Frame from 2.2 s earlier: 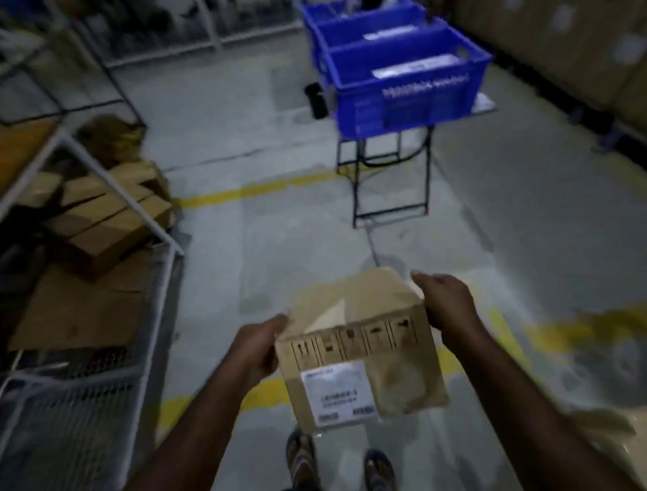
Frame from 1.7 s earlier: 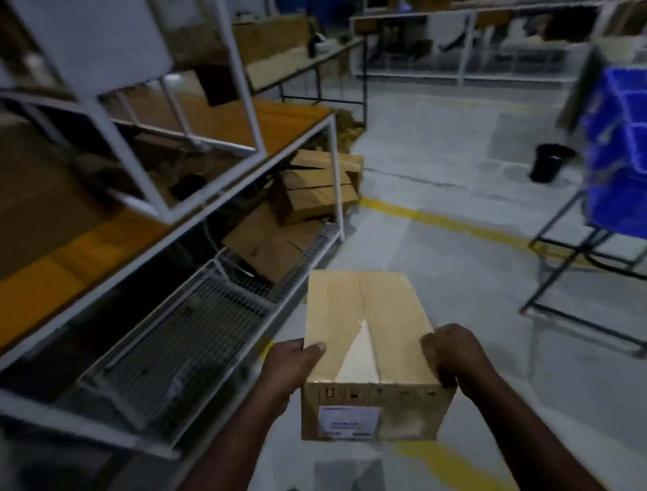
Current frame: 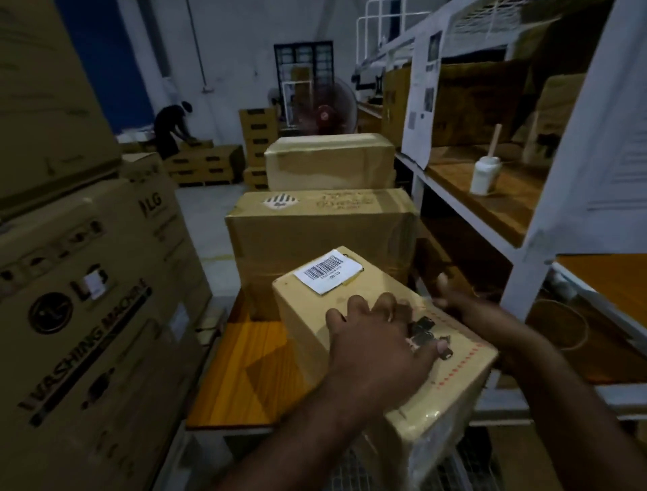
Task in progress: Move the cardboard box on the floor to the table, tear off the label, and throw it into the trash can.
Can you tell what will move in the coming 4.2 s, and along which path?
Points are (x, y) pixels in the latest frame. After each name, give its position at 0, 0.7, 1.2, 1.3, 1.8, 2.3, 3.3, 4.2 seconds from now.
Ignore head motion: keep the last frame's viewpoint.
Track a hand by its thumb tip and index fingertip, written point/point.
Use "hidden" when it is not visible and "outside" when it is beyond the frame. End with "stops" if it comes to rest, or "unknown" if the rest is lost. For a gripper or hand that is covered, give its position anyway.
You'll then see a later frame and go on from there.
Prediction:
small PICO cardboard box: (379, 359) (360, 328) (335, 310) stops
white barcode label: (329, 271) (301, 277) (304, 294) (304, 294) (305, 283) stops
left hand: (444, 340)/(405, 302) (297, 253)/(303, 250) (301, 253)/(311, 255) (303, 245)/(312, 249) (307, 255)/(317, 261) (304, 254)/(307, 257) (301, 257)/(307, 253) (299, 260)/(299, 259)
right hand: (435, 271)/(419, 306) (383, 282)/(385, 270) (309, 264)/(323, 276) (313, 251)/(324, 266) (312, 252)/(318, 257) (301, 273)/(312, 267) stops

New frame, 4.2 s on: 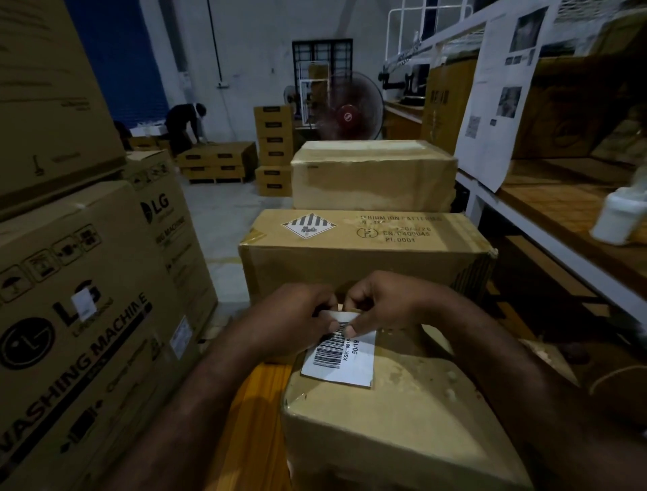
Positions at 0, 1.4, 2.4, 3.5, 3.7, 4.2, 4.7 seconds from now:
white barcode label: (342, 351) (340, 349) (292, 269) (301, 275) (314, 277) (313, 279) (306, 280)
left hand: (340, 317)/(340, 316) (340, 351)/(342, 333) (302, 287)/(300, 269) (304, 289)/(296, 279) (317, 293)/(308, 277) (315, 297)/(311, 287) (308, 296)/(301, 285)
right hand: (347, 332)/(349, 325) (353, 353)/(344, 330) (341, 319)/(346, 306) (328, 347)/(309, 298) (343, 336)/(312, 310) (329, 318)/(320, 287) (313, 365)/(320, 300)

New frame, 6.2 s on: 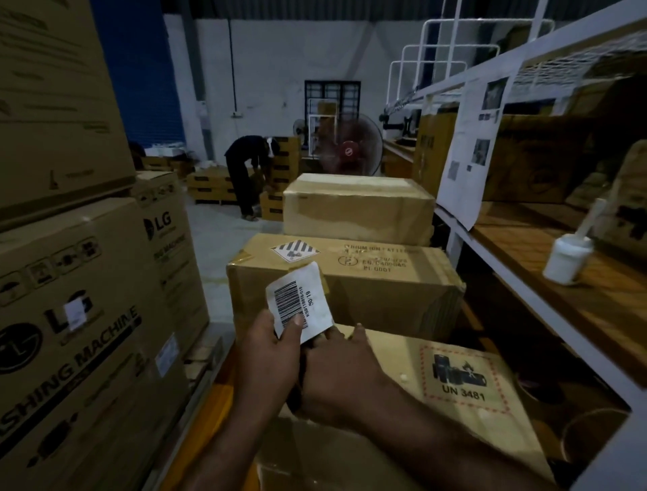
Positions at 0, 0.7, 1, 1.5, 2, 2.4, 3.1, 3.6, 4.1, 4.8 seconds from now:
small PICO cardboard box: (404, 410) (404, 410) (404, 410) (404, 410) (379, 406) (340, 364) (317, 176) (349, 152) (326, 206) (322, 229)
white barcode label: (299, 303) (287, 296) (285, 297) (290, 296) (286, 302) (185, 225) outside (225, 74) (212, 163) (241, 217)
left hand: (297, 315)/(296, 311) (288, 309)/(284, 301) (284, 309)/(279, 304) (290, 306)/(288, 302) (287, 313)/(287, 306) (192, 250)/(198, 237) (78, 8)/outside (226, 99)/(202, 80) (218, 179)/(204, 161) (233, 225)/(228, 213)
right hand: (283, 393)/(280, 334) (293, 373)/(301, 370) (284, 373)/(296, 339) (309, 387)/(315, 396) (434, 373)/(465, 343) (408, 307)/(444, 249) (402, 129)/(439, 23) (407, 164)/(448, 108) (366, 232)/(404, 180) (345, 269)/(366, 243)

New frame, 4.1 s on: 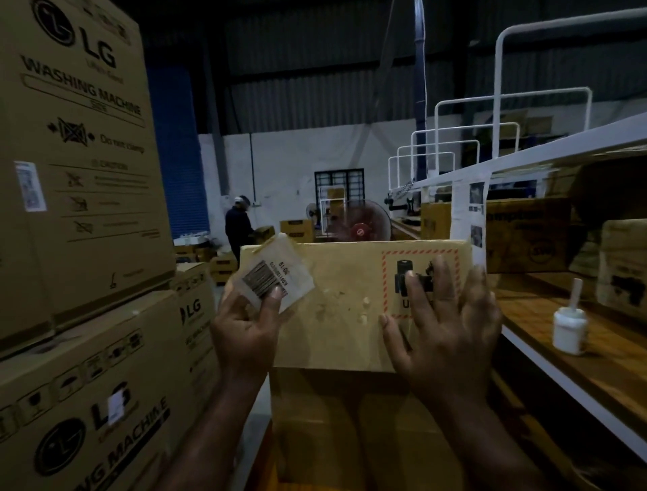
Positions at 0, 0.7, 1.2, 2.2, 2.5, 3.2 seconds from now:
small PICO cardboard box: (359, 304) (354, 317) (348, 321) hidden hidden hidden
white barcode label: (273, 275) (286, 310) (264, 327) outside outside hidden
left hand: (279, 288)/(267, 274) (281, 317)/(275, 307) (255, 338)/(259, 323) outside outside unknown
right hand: (391, 319)/(415, 276) (376, 350)/(391, 326) (309, 343)/(315, 327) outside outside unknown

